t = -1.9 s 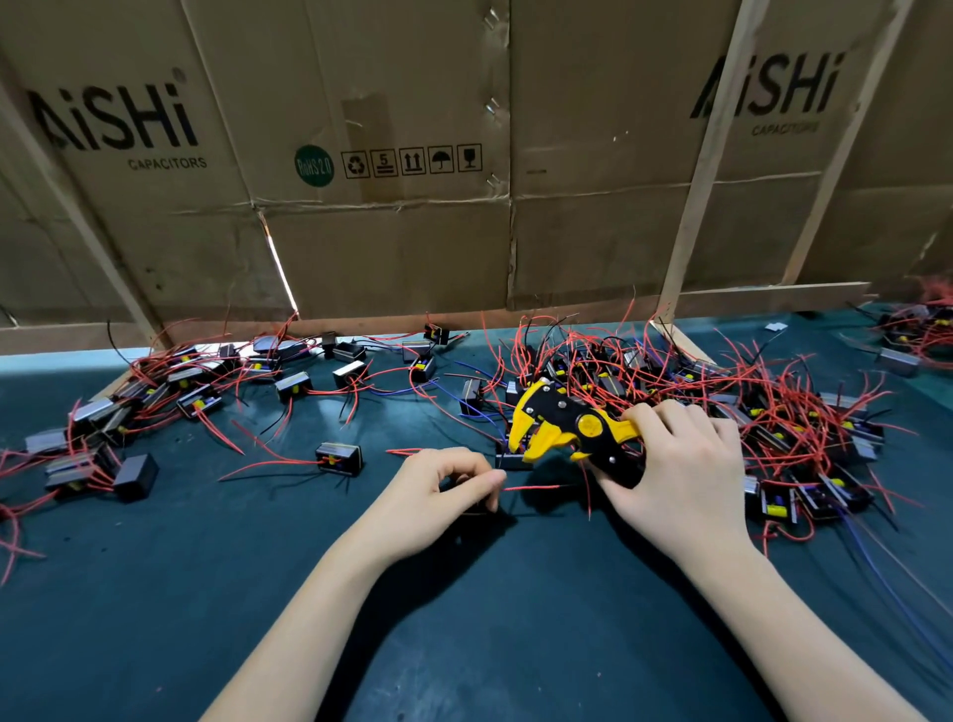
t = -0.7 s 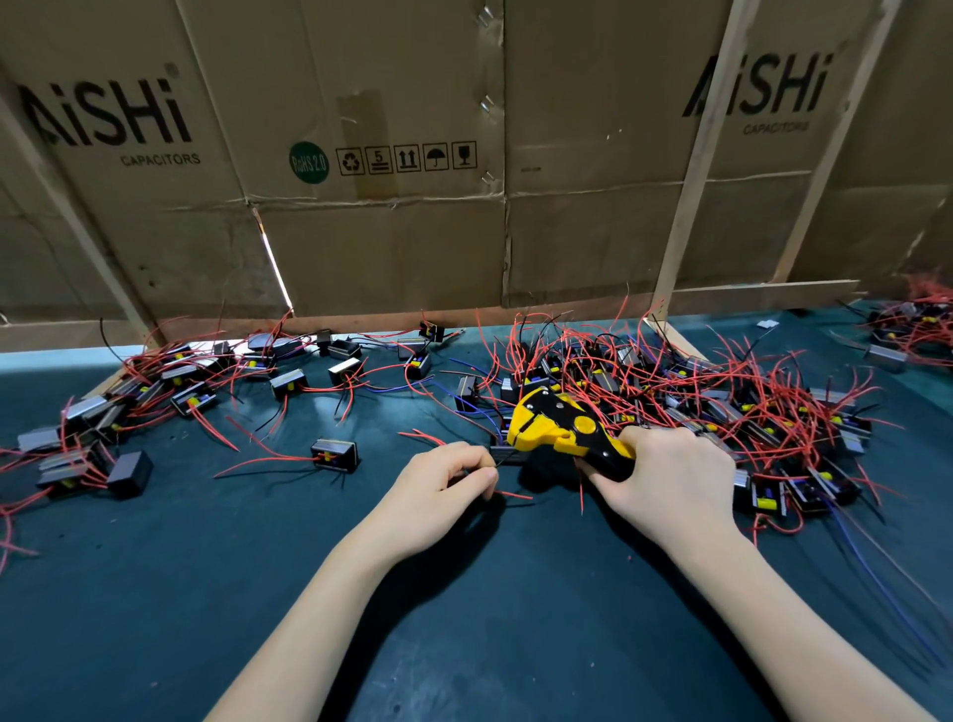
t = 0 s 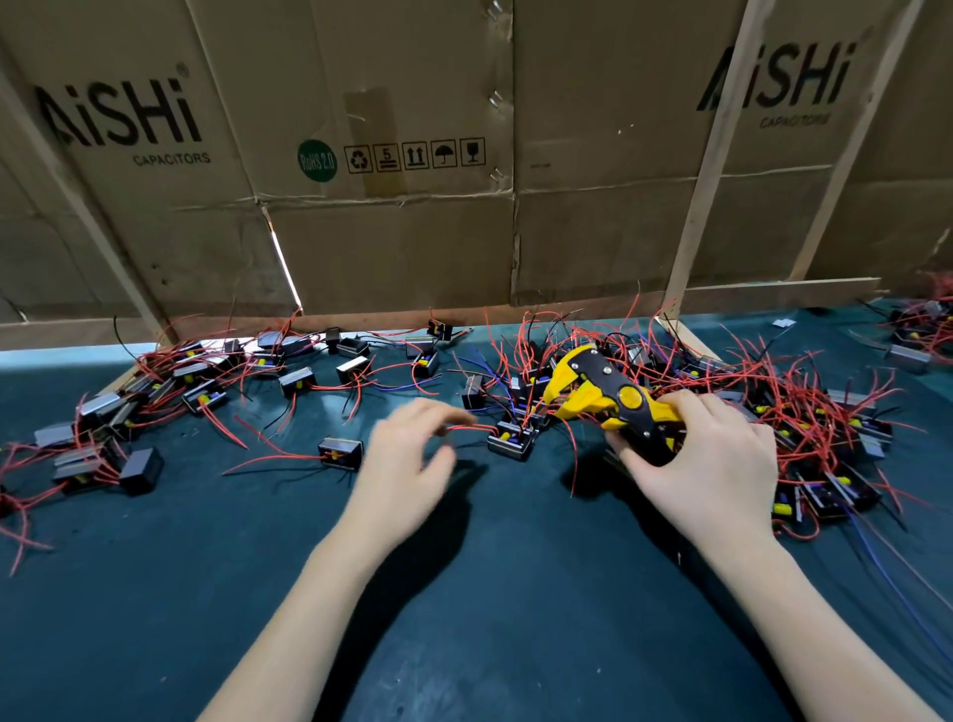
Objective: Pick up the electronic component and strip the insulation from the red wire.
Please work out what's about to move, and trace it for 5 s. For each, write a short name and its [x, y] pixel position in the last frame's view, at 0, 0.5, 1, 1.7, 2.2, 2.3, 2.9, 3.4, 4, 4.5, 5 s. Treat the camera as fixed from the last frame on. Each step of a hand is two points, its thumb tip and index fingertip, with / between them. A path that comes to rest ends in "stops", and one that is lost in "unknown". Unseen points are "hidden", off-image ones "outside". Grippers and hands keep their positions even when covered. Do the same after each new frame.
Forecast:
yellow and black wire stripper: [619, 400] [655, 373] [630, 385] [722, 382] [585, 429] [592, 424] [588, 429] [588, 413] [579, 425] stops
black capacitor with red wires: [341, 453] [354, 451] [372, 466] [421, 496] [486, 533] [485, 532] [493, 512] [508, 506] [502, 506] [498, 509] [497, 500]
left hand: [429, 454]/[455, 417] [346, 453]/[350, 446] [350, 455]/[374, 446] [431, 482]/[419, 478] [496, 522]/[490, 514] [495, 521]/[488, 510] [494, 486]/[498, 493] [502, 479]/[526, 470] [505, 475]/[509, 485] [504, 478]/[507, 486] [500, 473]/[500, 480]
right hand: [615, 431]/[661, 413] [628, 406]/[661, 398] [611, 420]/[649, 408] [668, 392]/[657, 409] [559, 472]/[574, 482] [563, 474]/[575, 484] [573, 461]/[593, 454] [606, 455]/[659, 409] [597, 462]/[649, 427] [599, 459]/[650, 422] [592, 462]/[645, 428]

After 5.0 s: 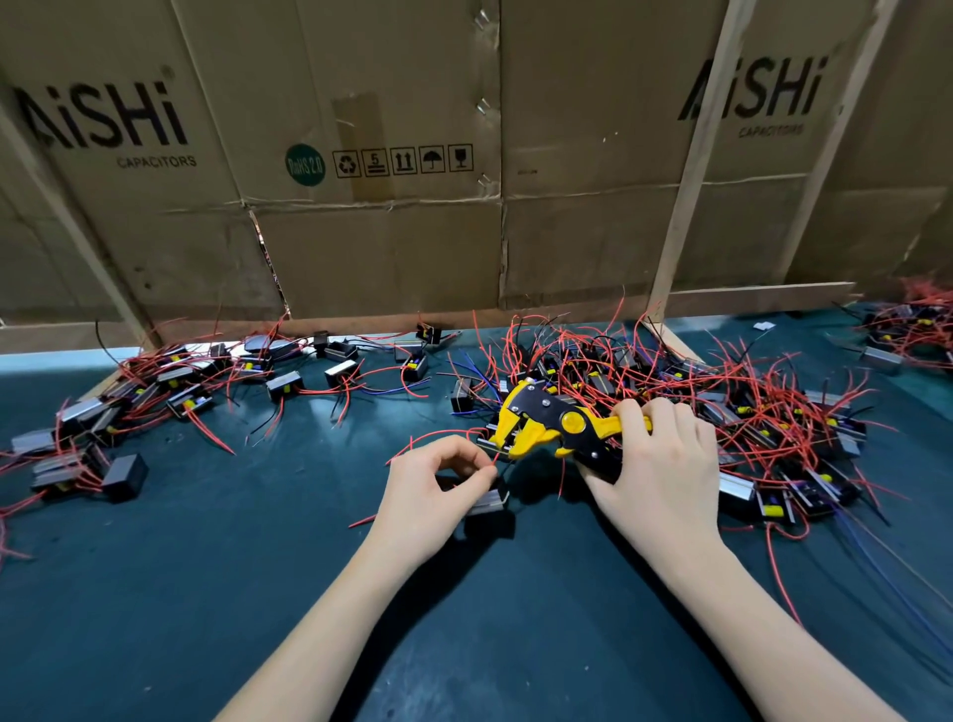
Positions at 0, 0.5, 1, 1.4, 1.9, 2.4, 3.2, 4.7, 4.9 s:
yellow and black wire stripper: [566, 426] [562, 431] [555, 438] [560, 437] [568, 436] [557, 440] [587, 419] [594, 411] [587, 416]
black capacitor with red wires: [485, 502] [491, 512] [486, 510] [485, 512] [490, 510] [486, 512] [549, 463] stops
black capacitor with red wires: [284, 386] [284, 386] [284, 386] [284, 386] [284, 386] [284, 386] [284, 386] [407, 479] [417, 483]
left hand: [489, 474]/[489, 482] [495, 483]/[498, 488] [490, 481]/[495, 491] [489, 481]/[492, 485] [500, 484]/[498, 491] [499, 483]/[495, 492] [495, 471]/[489, 405] [437, 498]/[449, 486] [448, 490]/[451, 491]
right hand: [580, 462]/[630, 429] [579, 463]/[628, 432] [583, 471]/[622, 444] [584, 468]/[626, 446] [588, 467]/[631, 433] [582, 470]/[619, 445] [593, 453]/[637, 421] [594, 444]/[631, 410] [591, 450]/[626, 412]

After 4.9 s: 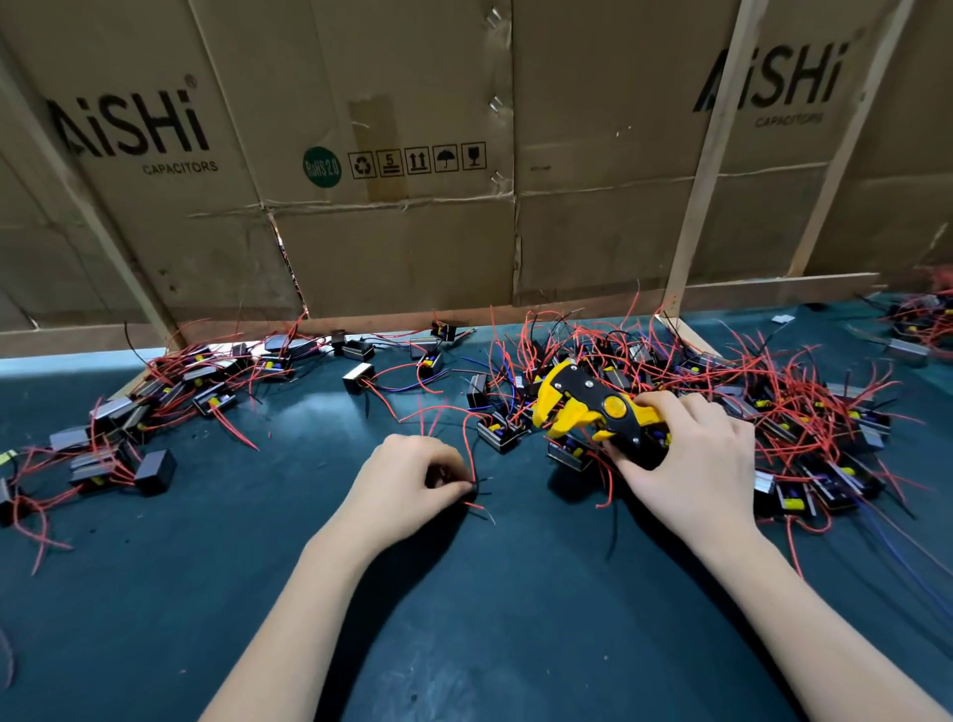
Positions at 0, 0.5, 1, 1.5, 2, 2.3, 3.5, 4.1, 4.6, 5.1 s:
yellow and black wire stripper: [603, 411] [586, 422] [577, 427] [576, 431] [598, 419] [597, 419] [583, 425] [616, 404] [656, 375] [631, 391]
black capacitor with red wires: [436, 476] [477, 512] [480, 521] [474, 522] [484, 505] [484, 508] [483, 518] [537, 477] stops
black capacitor with red wires: [213, 400] [213, 400] [213, 400] [213, 400] [213, 400] [213, 400] [213, 400] [213, 400] [213, 400] [318, 420]
left hand: [465, 484]/[469, 485] [510, 470]/[507, 481] [507, 470]/[508, 482] [515, 477]/[511, 486] [515, 529]/[514, 529] [494, 458]/[492, 462] [508, 468]/[507, 471] [516, 491]/[503, 448] [259, 433]/[241, 429] [353, 412]/[353, 421]
right hand: [608, 445]/[643, 406] [616, 450]/[641, 411] [604, 456]/[631, 424] [604, 456]/[639, 445] [617, 450]/[649, 418] [622, 454]/[650, 415] [606, 461]/[645, 450] [629, 443]/[665, 409] [653, 413]/[691, 379] [641, 427]/[668, 387]

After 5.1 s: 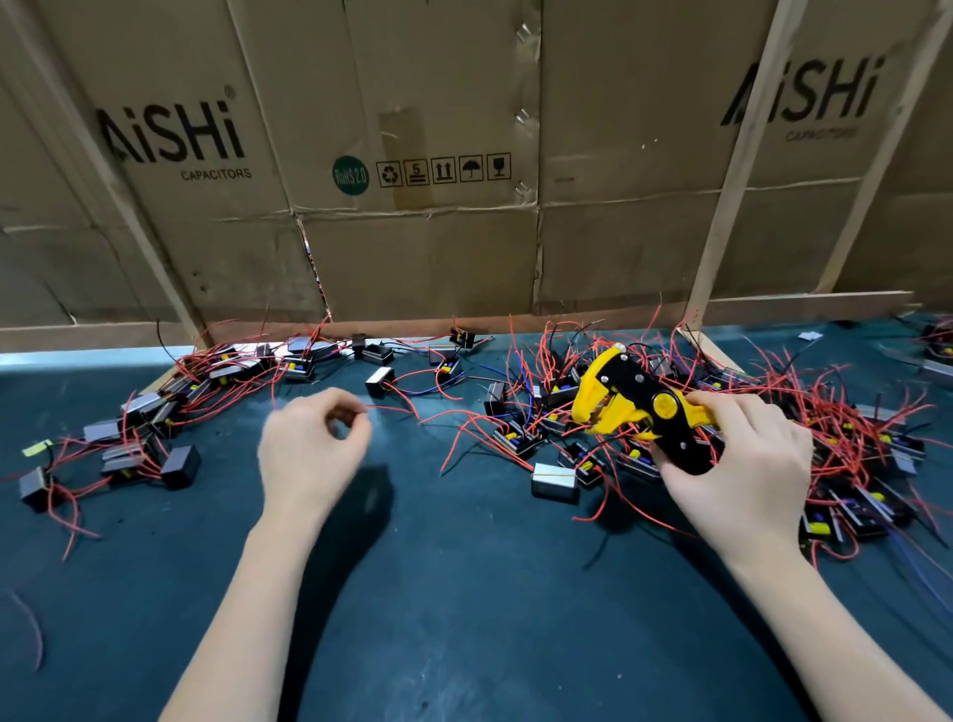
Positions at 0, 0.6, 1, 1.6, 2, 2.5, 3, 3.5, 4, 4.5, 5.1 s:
yellow and black wire stripper: [651, 405] [689, 390] [669, 399] [631, 417] [626, 422] [618, 427] [618, 427] [611, 431] [611, 433] [607, 437] [603, 444]
black capacitor with red wires: [340, 423] [403, 500] [486, 499] [473, 519] [471, 529] [483, 540] [497, 563] [489, 557] stops
left hand: [372, 416]/[372, 424] [416, 457]/[387, 478] [466, 444]/[474, 467] [491, 462]/[488, 462] [512, 455]/[533, 468] [516, 456]/[520, 451] [521, 456]/[524, 466] [535, 468]/[532, 475] [534, 470]/[535, 482] [529, 466]/[529, 479] [534, 473]/[532, 480]
right hand: [661, 442]/[689, 402] [664, 408]/[692, 405] [644, 424]/[679, 411] [631, 443]/[681, 419] [629, 445]/[686, 429] [622, 463]/[677, 433] [621, 454]/[675, 431] [618, 463]/[675, 440] [620, 464]/[676, 440] [617, 469]/[668, 451] [614, 482]/[663, 477]

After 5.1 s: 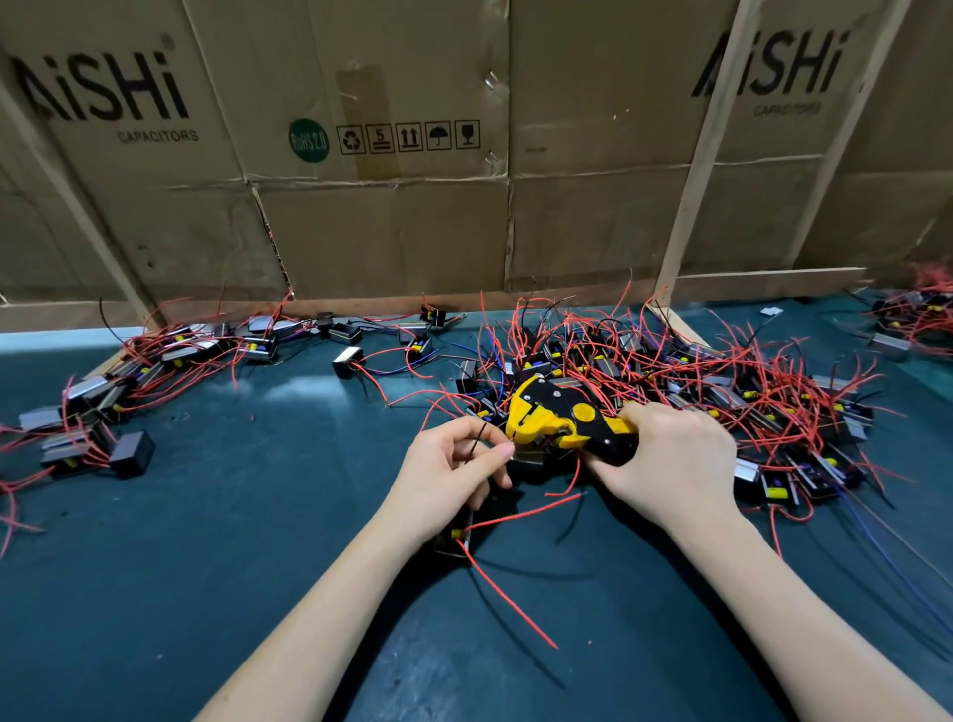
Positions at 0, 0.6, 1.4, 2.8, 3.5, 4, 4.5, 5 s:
yellow and black wire stripper: [575, 418] [602, 398] [584, 402] [579, 403] [577, 405] [575, 412] [573, 412] [630, 374]
black capacitor with red wires: [454, 536] [444, 538] [457, 533] [480, 524] [491, 526] [487, 530] [481, 532] [512, 461]
left hand: [506, 449]/[504, 456] [509, 457]/[500, 450] [498, 497]/[504, 488] [496, 446]/[495, 467] [498, 449]/[498, 472] [499, 452]/[497, 476] [500, 453]/[497, 476] [456, 428]/[465, 407]
right hand: [585, 456]/[633, 449] [608, 435]/[657, 410] [589, 427]/[635, 403] [592, 443]/[642, 415] [593, 448]/[640, 422] [594, 453]/[634, 438] [585, 457]/[630, 451] [623, 407]/[668, 396]

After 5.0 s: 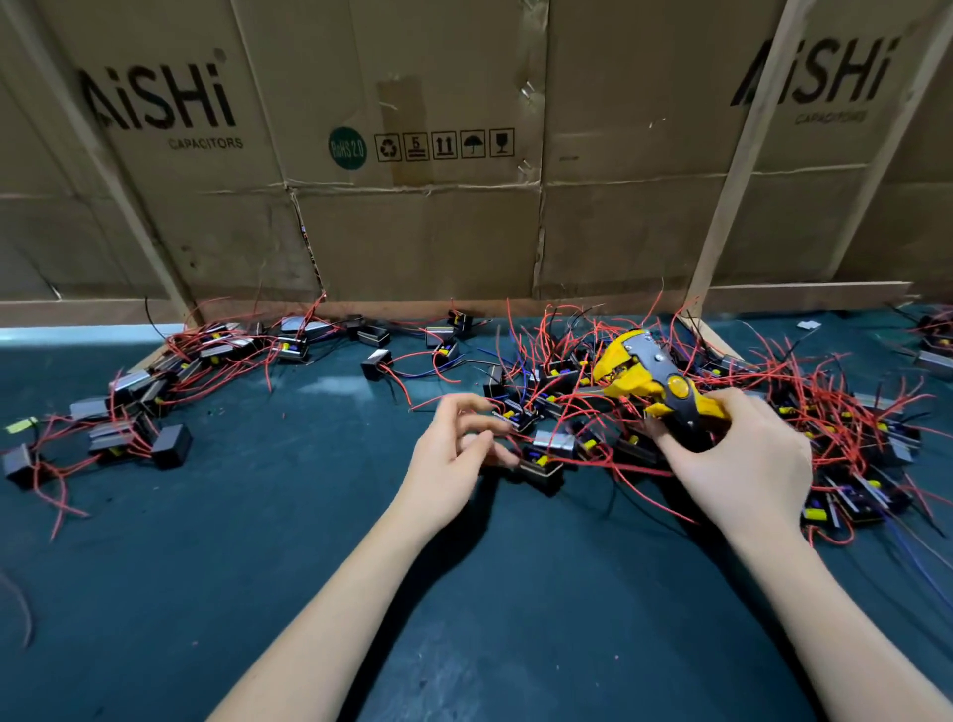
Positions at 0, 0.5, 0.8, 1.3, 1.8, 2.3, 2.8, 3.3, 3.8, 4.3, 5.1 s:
yellow and black wire stripper: [661, 386] [648, 397] [688, 372] [687, 371] [729, 376] [671, 391] [679, 384] [673, 385] [667, 388] [677, 381] [677, 385]
black capacitor with red wires: [171, 445] [250, 430] [297, 421] [479, 479] [488, 490] [489, 476] [440, 486] [454, 496] [449, 493] [462, 509] [520, 504]
left hand: [483, 434]/[493, 413] [222, 445]/[160, 444] [315, 421]/[306, 408] [511, 487]/[495, 482] [498, 451]/[498, 444] [498, 415]/[500, 423] [464, 459]/[429, 416] [460, 445]/[444, 468] [490, 486]/[487, 478] [495, 493]/[496, 498] [512, 450]/[520, 455]
right hand: [654, 419]/[700, 409] [645, 433]/[690, 416] [665, 399]/[702, 400] [657, 398]/[695, 401] [674, 388]/[679, 397] [648, 413]/[681, 374] [651, 409]/[690, 382] [647, 412]/[685, 390] [646, 412]/[680, 396] [653, 408]/[685, 396] [650, 407]/[693, 377]

